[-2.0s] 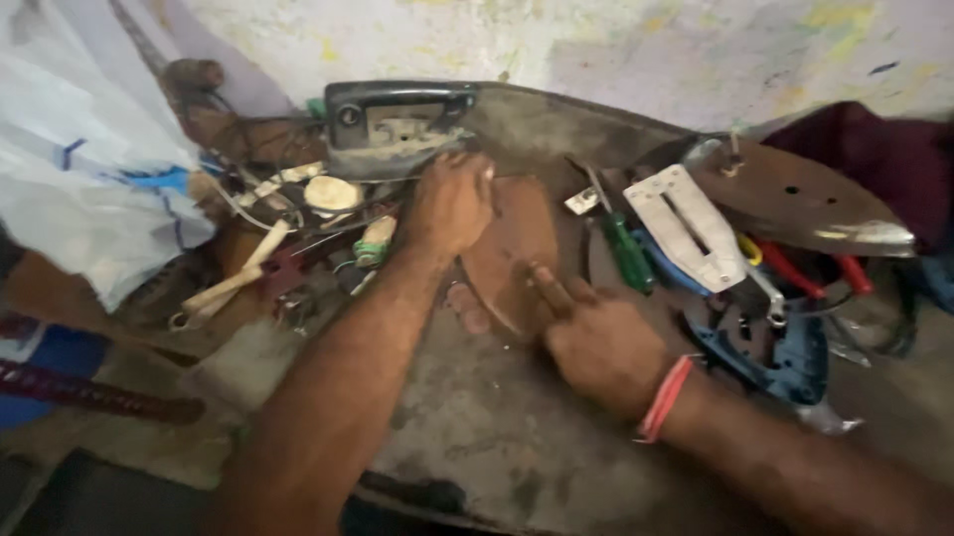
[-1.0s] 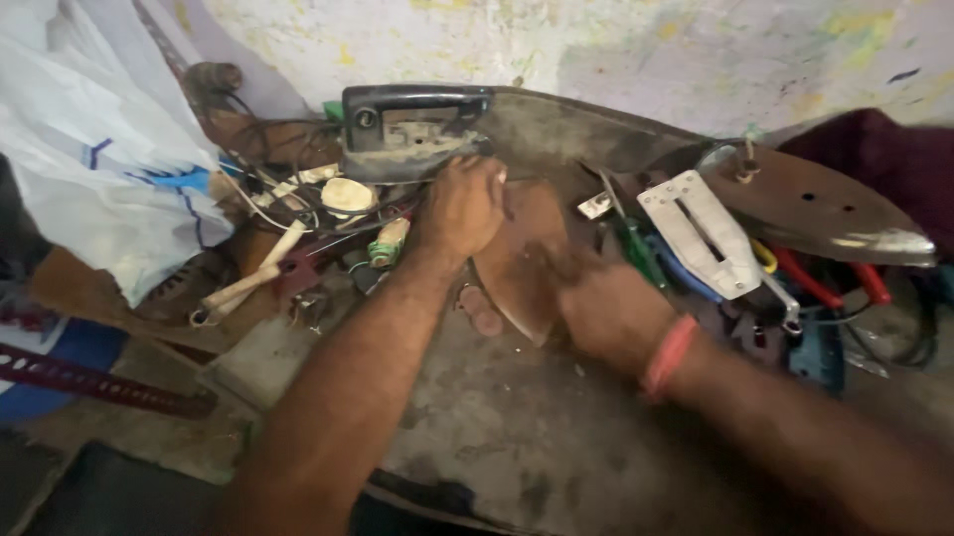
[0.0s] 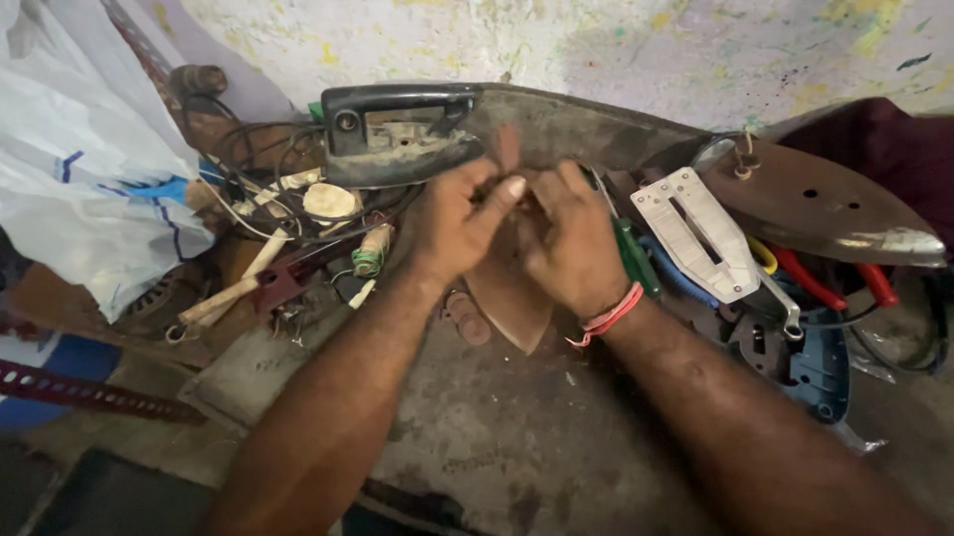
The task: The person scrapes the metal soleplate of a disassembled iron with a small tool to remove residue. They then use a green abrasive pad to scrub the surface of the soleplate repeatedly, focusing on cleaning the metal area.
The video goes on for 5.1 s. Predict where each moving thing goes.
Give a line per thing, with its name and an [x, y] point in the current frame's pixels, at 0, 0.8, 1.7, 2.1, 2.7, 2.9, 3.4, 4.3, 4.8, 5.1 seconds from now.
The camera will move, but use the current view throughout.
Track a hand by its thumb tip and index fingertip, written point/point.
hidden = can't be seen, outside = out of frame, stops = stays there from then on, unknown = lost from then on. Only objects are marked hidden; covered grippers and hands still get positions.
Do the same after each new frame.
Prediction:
small folded abrasive pad, green and reddish-brown: [507, 150] [511, 141] [535, 194] [499, 193] [499, 187] [500, 196] [498, 190] [513, 178] [513, 177] [499, 191]
left hand: [519, 187]/[505, 197] [511, 184]/[496, 131] [507, 200]/[516, 176] [466, 230]/[491, 193] [497, 202]/[488, 178] [490, 190]/[485, 181] [510, 198]/[488, 181] [513, 178]/[500, 165] [509, 178]/[503, 164] [505, 192]/[490, 181]
right hand: [525, 221]/[522, 179] [521, 226]/[522, 172] [568, 176]/[564, 160] [519, 291]/[520, 261] [517, 286]/[524, 268] [517, 284]/[525, 265] [515, 284]/[518, 260] [501, 260]/[520, 267] [492, 267]/[511, 265] [501, 264]/[517, 265]

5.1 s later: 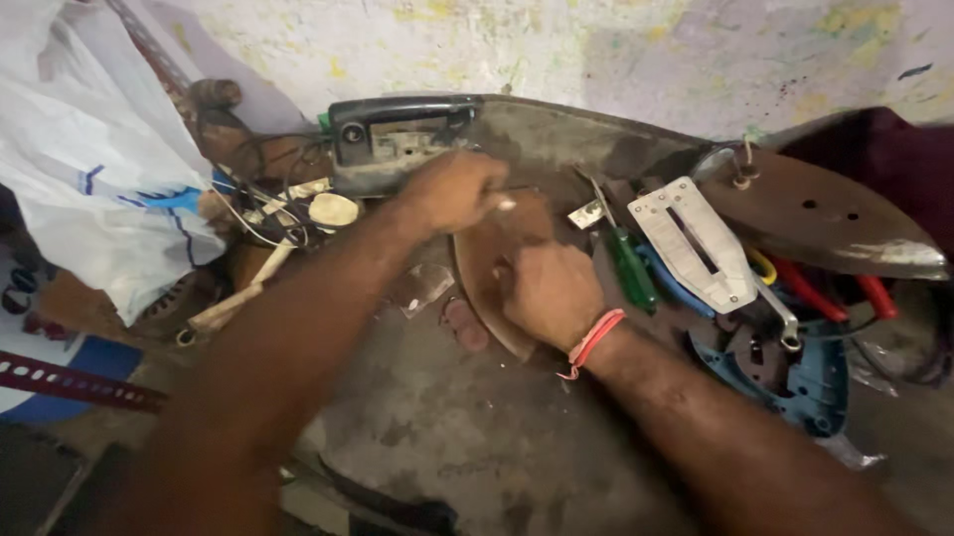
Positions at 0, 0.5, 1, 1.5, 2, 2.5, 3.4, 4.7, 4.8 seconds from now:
left hand: [504, 202]/[489, 191] [500, 211]/[477, 195] [485, 205]/[465, 191] [489, 189]/[482, 176] [485, 204]/[472, 194] [484, 249]/[475, 244] [473, 206]/[467, 207] [478, 277]/[472, 279] [466, 229]/[459, 225]
right hand: [499, 273]/[515, 274] [498, 276]/[514, 273] [496, 276]/[517, 273] [502, 274]/[519, 268] [499, 280]/[520, 279] [503, 280]/[511, 274] [530, 290]/[521, 276] stops

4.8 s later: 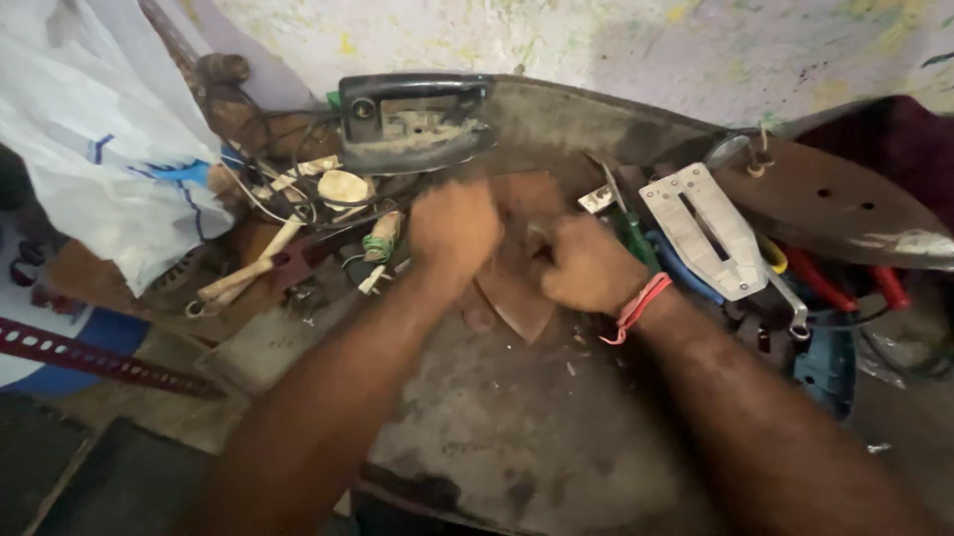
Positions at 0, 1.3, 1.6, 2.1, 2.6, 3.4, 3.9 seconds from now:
left hand: [477, 206]/[470, 203] [484, 162]/[474, 155] [489, 238]/[472, 236] [495, 242]/[483, 249] [486, 224]/[478, 221] [471, 217]/[462, 228] [477, 228]/[463, 243]

